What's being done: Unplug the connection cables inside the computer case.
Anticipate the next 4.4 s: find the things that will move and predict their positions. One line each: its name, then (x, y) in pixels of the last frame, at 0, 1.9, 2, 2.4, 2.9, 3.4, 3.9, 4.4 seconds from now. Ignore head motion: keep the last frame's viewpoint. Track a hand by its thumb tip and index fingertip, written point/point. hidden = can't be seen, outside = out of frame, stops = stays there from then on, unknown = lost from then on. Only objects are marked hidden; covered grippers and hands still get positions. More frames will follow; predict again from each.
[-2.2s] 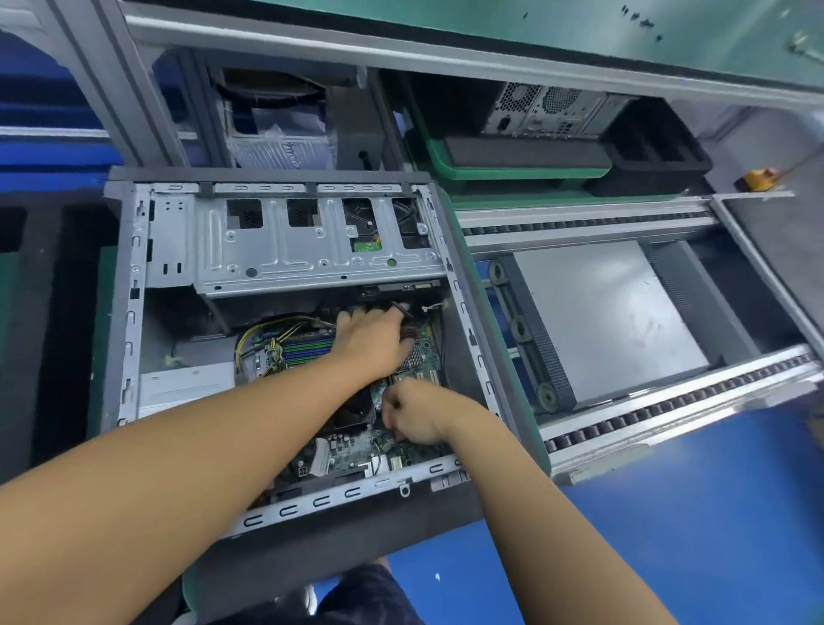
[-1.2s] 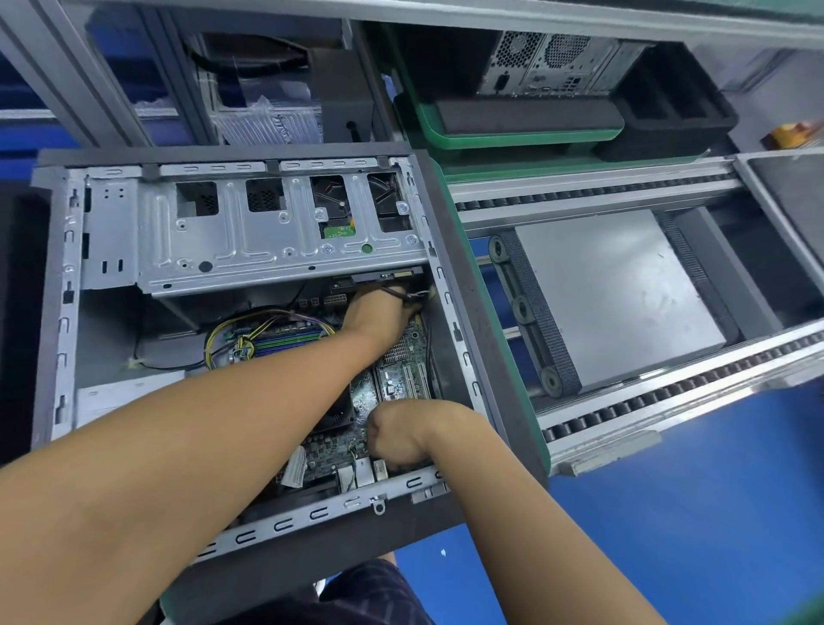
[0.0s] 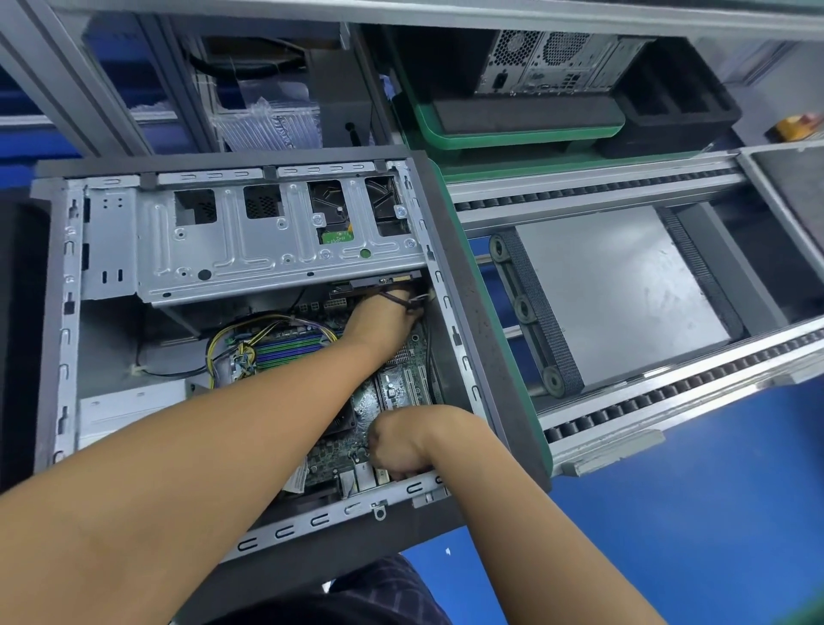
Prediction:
right hand: (377, 447)/(381, 452) (379, 447)/(387, 463) (378, 446)/(388, 462) (382, 443)/(390, 461) (394, 359)/(379, 352) (418, 369)/(401, 369) (423, 413)/(426, 413) (436, 404)/(436, 403)

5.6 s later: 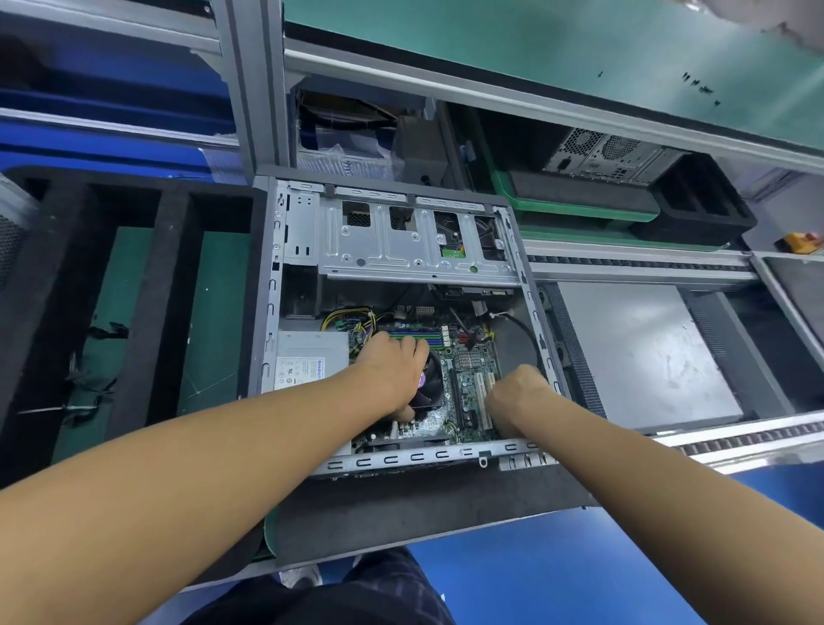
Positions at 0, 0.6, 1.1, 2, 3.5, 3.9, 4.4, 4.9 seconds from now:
yellow and black power cable bundle: (350, 318) (350, 318) (350, 318) (366, 320) (348, 349) (345, 354) (374, 328) (363, 323)
black data cable with white label: hidden hidden hidden (454, 383) (463, 353) (457, 354) (445, 351) (434, 353)
left hand: (417, 403)/(423, 326) (414, 408)/(411, 347) (412, 409)/(413, 346) (453, 382)/(452, 379) (411, 371)/(421, 338) (409, 371)/(424, 364) (417, 311)/(413, 328) (406, 317)/(418, 318)
right hand: (507, 404)/(508, 404) (479, 368)/(488, 366) (468, 327)/(470, 338) (474, 403)/(462, 416) (465, 369)/(467, 377) (468, 372)/(465, 354) (447, 392)/(448, 400) (427, 302)/(414, 326)

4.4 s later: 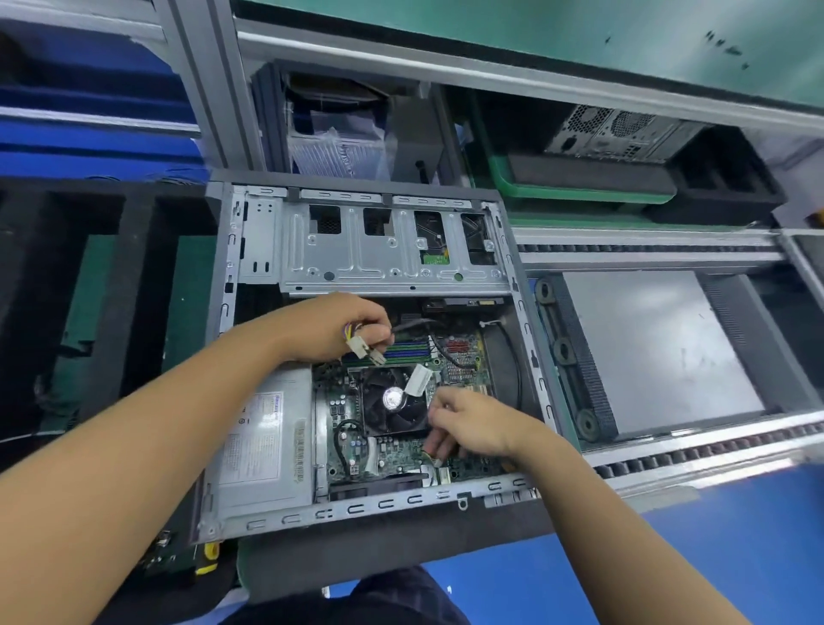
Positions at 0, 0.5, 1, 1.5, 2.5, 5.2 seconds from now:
yellow and black power cable bundle: (358, 338) (344, 335) (367, 351) (356, 364) (372, 316) hidden
black data cable with white label: (425, 374) (411, 378) (461, 345) (484, 405) (478, 415) (434, 445)
left hand: (392, 330)/(389, 348) (380, 337)/(393, 338) (376, 348)/(388, 347) (351, 366)/(358, 371) (349, 322)/(365, 314) (388, 408)/(373, 419)
right hand: (431, 414)/(432, 423) (402, 320)/(392, 344) (492, 308)/(464, 321) (477, 380)/(461, 367) (485, 404)/(491, 389) unknown

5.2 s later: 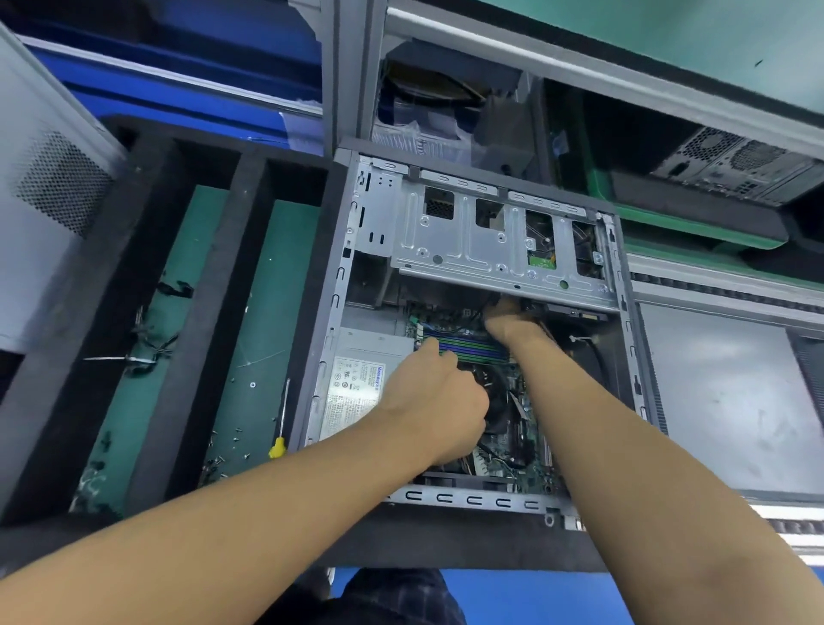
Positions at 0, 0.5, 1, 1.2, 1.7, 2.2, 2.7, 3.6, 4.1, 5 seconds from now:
yellow and black power cable bundle: hidden hidden hidden hidden hidden hidden hidden (449, 428) (467, 324) (416, 298)
black data cable with white label: (515, 445) (515, 445) (515, 445) (515, 445) (515, 445) (515, 445) (515, 445) (515, 445) (529, 338) (496, 331)
left hand: (476, 404)/(455, 411) (472, 405)/(453, 409) (475, 400)/(451, 408) (475, 397)/(457, 411) (480, 399)/(455, 408) (481, 401)/(453, 410) (478, 399)/(451, 412) (478, 404)/(443, 396) (483, 325)/(433, 337) (448, 329)/(427, 318)

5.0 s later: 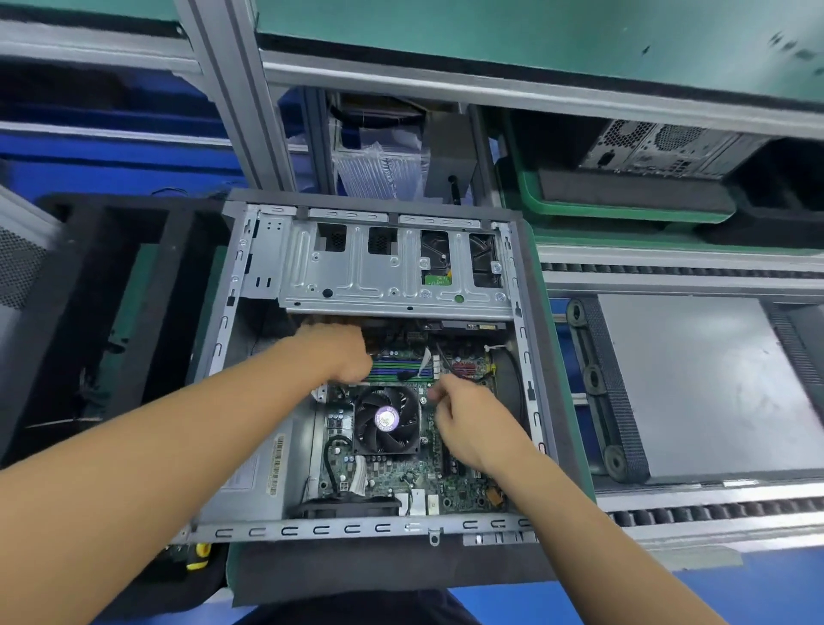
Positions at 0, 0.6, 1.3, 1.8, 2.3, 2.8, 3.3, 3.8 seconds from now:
yellow and black power cable bundle: (328, 329) (320, 339) (338, 361) (329, 370) (359, 360) hidden hidden hidden
yellow-handled screwdriver: (198, 554) (198, 554) (198, 554) (198, 554) (198, 554) (198, 554) (198, 554) (171, 506)
left hand: (359, 355)/(346, 345) (339, 413)/(343, 391) (334, 368)/(350, 377) (332, 363)/(348, 366) (364, 368)/(370, 372) (353, 340)/(369, 337) (48, 475)/(67, 473) (23, 583)/(35, 575)
right hand: (441, 400)/(431, 394) (378, 457)/(380, 374) (382, 456)/(381, 370) (379, 461)/(378, 374) (438, 385)/(428, 389) (404, 372)/(400, 407) (90, 438)/(95, 487) (163, 570)/(166, 520)

